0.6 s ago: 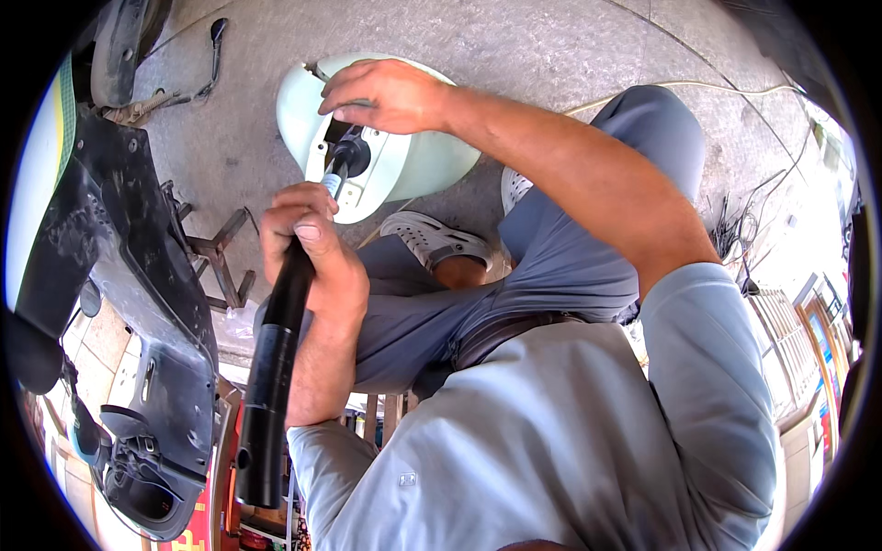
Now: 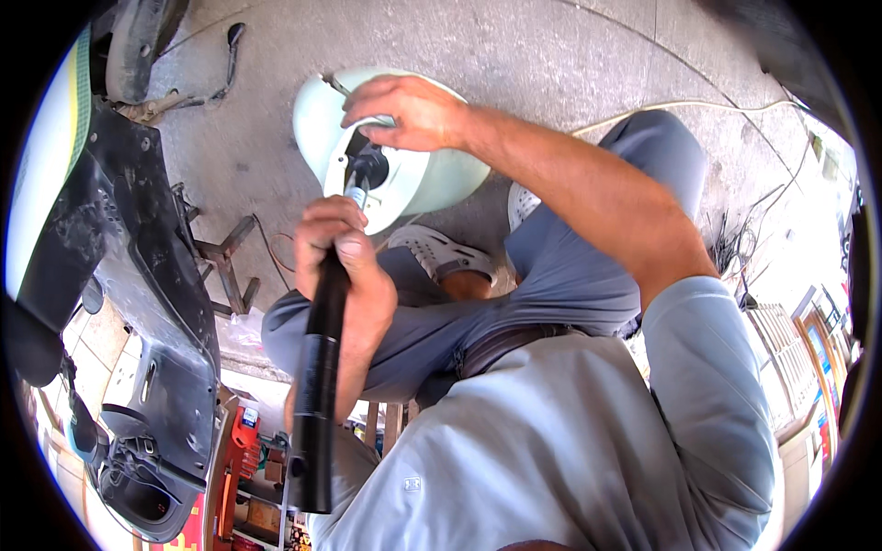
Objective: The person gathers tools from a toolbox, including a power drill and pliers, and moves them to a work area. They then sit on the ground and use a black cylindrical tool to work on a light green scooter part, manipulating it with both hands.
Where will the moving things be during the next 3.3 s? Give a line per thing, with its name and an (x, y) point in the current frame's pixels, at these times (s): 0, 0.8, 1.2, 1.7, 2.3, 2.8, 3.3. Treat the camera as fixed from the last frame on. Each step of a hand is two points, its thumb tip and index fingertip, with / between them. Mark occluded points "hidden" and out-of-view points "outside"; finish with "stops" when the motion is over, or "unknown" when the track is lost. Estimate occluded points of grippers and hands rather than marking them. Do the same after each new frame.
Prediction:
black steering stem tube with fork yoke: (328, 314) (370, 282) (395, 233) (323, 211) (276, 133) (267, 126) (190, 164)
light green curved front fender panel: (318, 124) (293, 135) (239, 110) outside outside stops
light green U-shaped fender shell: (433, 176) (433, 176) (433, 176) (433, 176) (433, 176) (426, 202) (459, 179)
left hand: (361, 229)/(351, 237) (395, 214)/(378, 230) (393, 171)/(372, 191) (338, 152)/(331, 176) (273, 97)/(294, 124) (255, 100)/(278, 107) (171, 142)/(199, 139)
right hand: (373, 134)/(351, 122) (379, 132)/(361, 116) (360, 60)/(344, 49) outside (388, 57)/(376, 36) (424, 142)/(411, 112) (459, 116)/(447, 80)

